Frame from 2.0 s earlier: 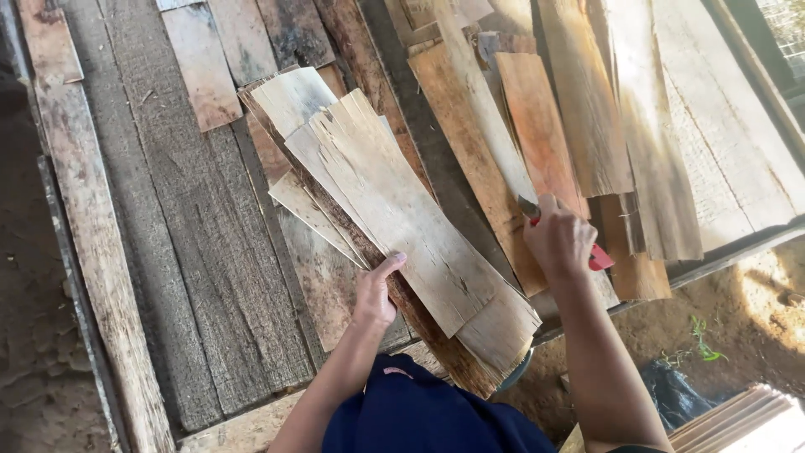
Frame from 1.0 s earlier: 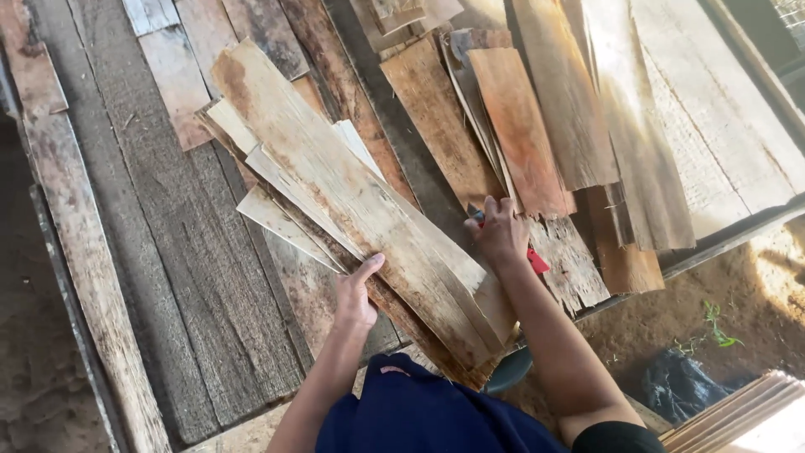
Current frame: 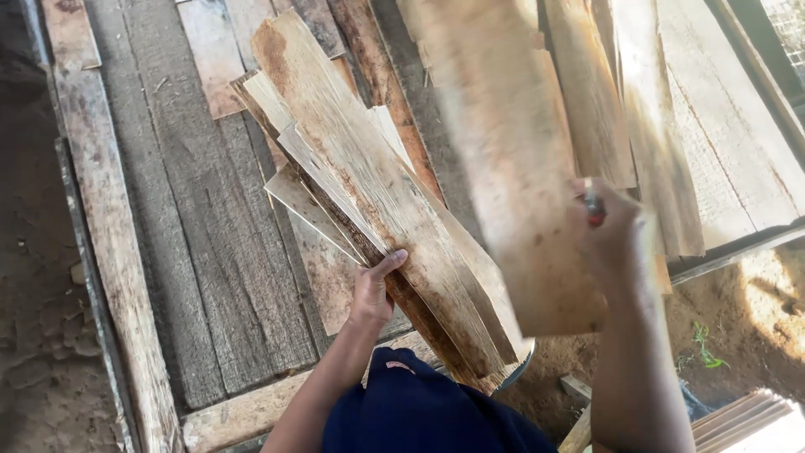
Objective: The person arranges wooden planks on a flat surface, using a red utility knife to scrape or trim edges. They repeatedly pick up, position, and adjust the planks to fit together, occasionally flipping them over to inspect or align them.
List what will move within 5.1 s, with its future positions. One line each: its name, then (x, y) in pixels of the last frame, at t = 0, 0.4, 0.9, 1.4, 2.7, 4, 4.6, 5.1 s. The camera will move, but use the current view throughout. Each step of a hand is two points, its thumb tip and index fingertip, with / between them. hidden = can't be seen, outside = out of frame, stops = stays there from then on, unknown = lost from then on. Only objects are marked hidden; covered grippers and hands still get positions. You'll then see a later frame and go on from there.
red utility knife: (594, 208) (390, 263) (270, 364) (295, 437) (250, 302) (261, 286) (238, 329) (211, 306)
stack of thin wood planks: (371, 245) (299, 257) (218, 288) (212, 307) (253, 314) (243, 338) (206, 339) (180, 329)
pale plank with dark brown end: (375, 195) (174, 80) hidden hidden hidden hidden hidden hidden
wide speckled tan plank: (516, 164) (314, 229) (168, 274) (163, 292) (181, 274) (192, 266) (151, 287) (132, 274)
left hand: (407, 255)/(383, 258) (316, 288)/(307, 270) (169, 299)/(183, 287) (162, 321)/(192, 306) (138, 224)/(139, 226) (114, 198)/(116, 212) (195, 173)/(216, 153) (135, 147)/(150, 138)
right hand: (579, 205)/(567, 185) (380, 266)/(381, 243) (251, 340)/(261, 310) (280, 395)/(291, 377) (228, 289)/(264, 289) (218, 279)/(267, 298) (198, 312)/(254, 332) (161, 294)/(220, 310)

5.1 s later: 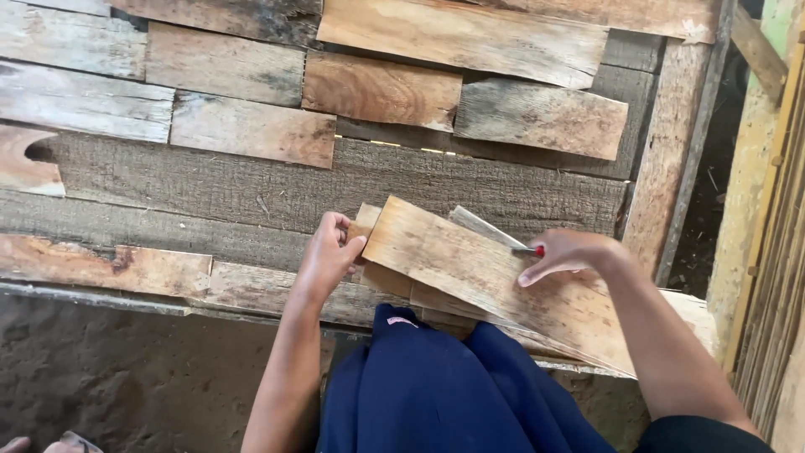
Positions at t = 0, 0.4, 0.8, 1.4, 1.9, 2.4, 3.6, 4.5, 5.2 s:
red utility knife: (538, 252) (573, 277) (578, 263) (661, 238) (644, 250) (635, 238) (628, 229) stops
wide speckled tan plank: (522, 279) (517, 274) (535, 277) (497, 166) (493, 175) (487, 177) (482, 173) stops
left hand: (362, 240)/(350, 228) (372, 236)/(368, 233) (384, 229)/(372, 215) (336, 152)/(336, 142) (336, 175)/(333, 149) stops
right hand: (515, 284)/(532, 253) (534, 294)/(539, 257) (560, 268)/(554, 254) (641, 198)/(645, 206) (626, 214)/(637, 205) (617, 216)/(632, 215) (609, 205)/(623, 207) stops

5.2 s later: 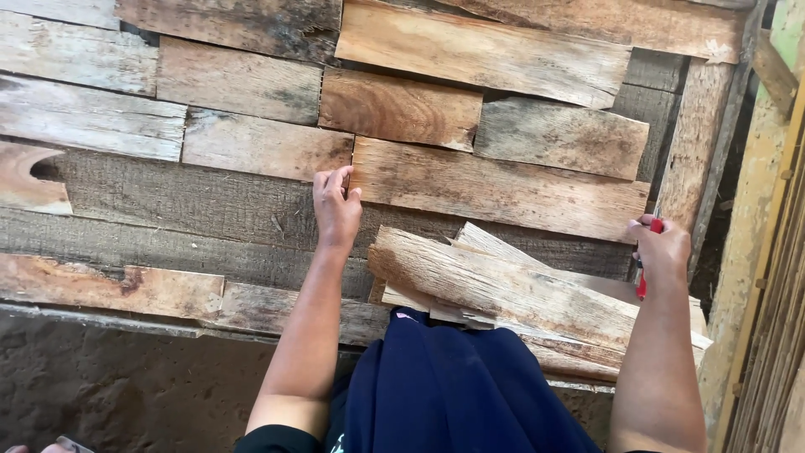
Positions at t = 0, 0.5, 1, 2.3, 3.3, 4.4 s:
red utility knife: (650, 249) (625, 258) (582, 291) (325, 180) (528, 284) (638, 287)
pale plank with dark brown end: (535, 293) (535, 293) (537, 292) (278, 188) (260, 220) (425, 203)
cream plank with cracked end: hidden hidden hidden hidden (577, 295) (621, 263)
left hand: (356, 192)/(351, 169) (394, 212)/(391, 203) (442, 265)/(441, 251) (63, 206)/(61, 192) (151, 169)/(155, 175) (345, 200)/(365, 198)
right hand: (629, 226)/(642, 223) (594, 263)/(596, 250) (571, 302)/(573, 293) (317, 185)/(332, 197) (518, 299)/(529, 258) (631, 265)/(637, 257)

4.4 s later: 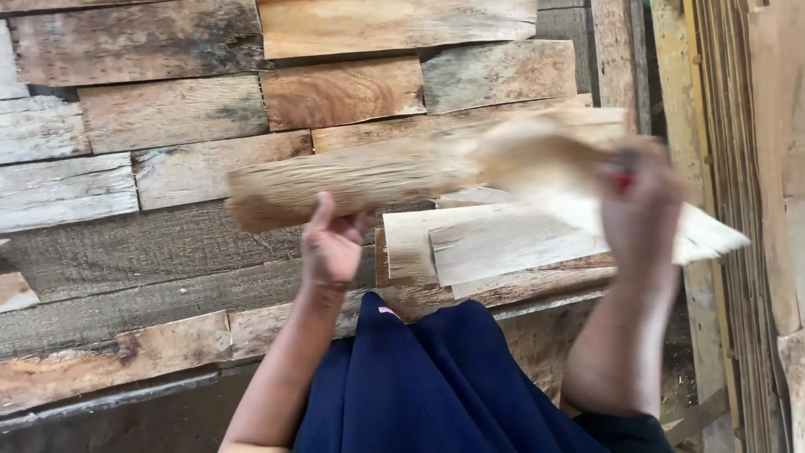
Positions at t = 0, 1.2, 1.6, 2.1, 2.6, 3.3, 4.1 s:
red utility knife: (619, 179) (511, 243) (606, 293) (620, 200) (296, 249) (306, 269) (308, 276)
pale plank with dark brown end: (402, 174) (465, 193) (487, 231) hidden hidden hidden hidden
cream plank with cracked end: (591, 182) (522, 166) (535, 219) (526, 229) stops
smooth whitish plank: (528, 242) (569, 233) (634, 297) (501, 153) (204, 205) (193, 231) (198, 237)
left hand: (326, 195)/(344, 188) (385, 187)/(394, 191) (428, 227)/(433, 224) (313, 245)/(346, 234) (68, 318)/(44, 309) (64, 274)/(23, 248) (73, 275)/(30, 251)
right hand: (607, 162)/(609, 152) (493, 243)/(488, 238) (611, 296)/(586, 267) (636, 187)/(620, 174) (292, 212)/(293, 219) (303, 237)/(306, 242) (304, 242)/(307, 247)

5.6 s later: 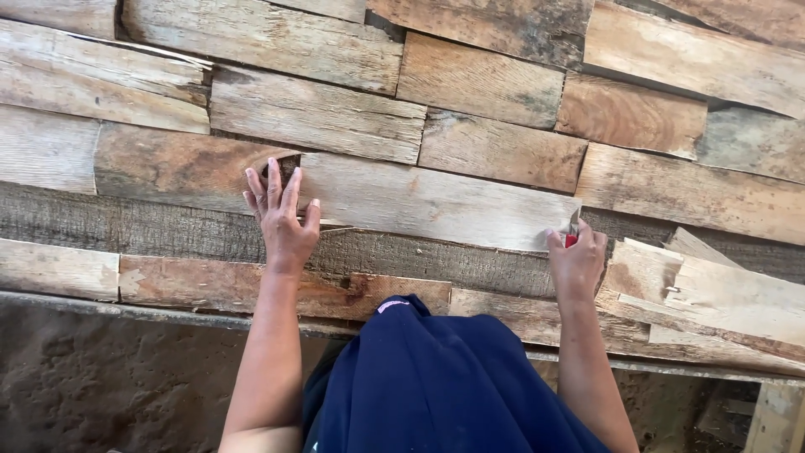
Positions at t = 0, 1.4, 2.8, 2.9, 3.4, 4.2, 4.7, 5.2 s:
red utility knife: (572, 234) (616, 276) outside outside outside (506, 267) (466, 261) (474, 272)
cream plank with cracked end: (742, 296) (742, 296) outside outside (711, 256) (457, 199) (421, 195) (420, 196)
smooth whitish plank: (438, 204) (442, 211) (631, 183) (634, 188) (691, 304) stops
left hand: (316, 204)/(301, 170) (314, 198)/(298, 169) (610, 214)/(587, 193) (640, 227)/(627, 206) (682, 326)/(666, 287) (276, 199)/(275, 162) (300, 207)/(286, 165) (307, 205)/(306, 171)
right hand: (551, 237)/(578, 225) (614, 242)/(621, 234) (787, 340)/(783, 326) outside outside (520, 228)/(515, 235) (483, 228)/(478, 233) (488, 234)/(484, 242)

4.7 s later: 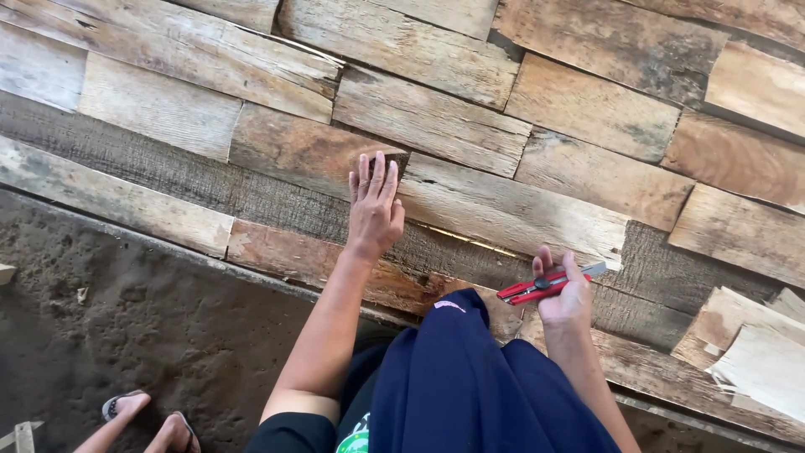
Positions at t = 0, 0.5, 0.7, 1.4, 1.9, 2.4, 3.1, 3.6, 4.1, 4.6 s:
red utility knife: (547, 283) (554, 296) (572, 318) (611, 318) (612, 301) (604, 264) (560, 255) (556, 256) (555, 254) (674, 321)
left hand: (398, 204)/(395, 163) (406, 204)/(413, 172) (407, 203)/(416, 172) (569, 256)/(580, 210) (565, 253)/(575, 210) (548, 248)/(555, 204) (468, 219)/(453, 180) (408, 179)/(388, 143) (435, 183)/(415, 143) (588, 281)/(607, 245)
right hand: (571, 254)/(564, 257) (576, 261)/(569, 268) (600, 279)/(587, 284) (623, 284)/(630, 282) (611, 267)/(612, 272) (586, 259)/(605, 240) (535, 258)/(544, 222) (534, 258)/(544, 224) (540, 254)/(544, 222) (661, 307)/(675, 298)

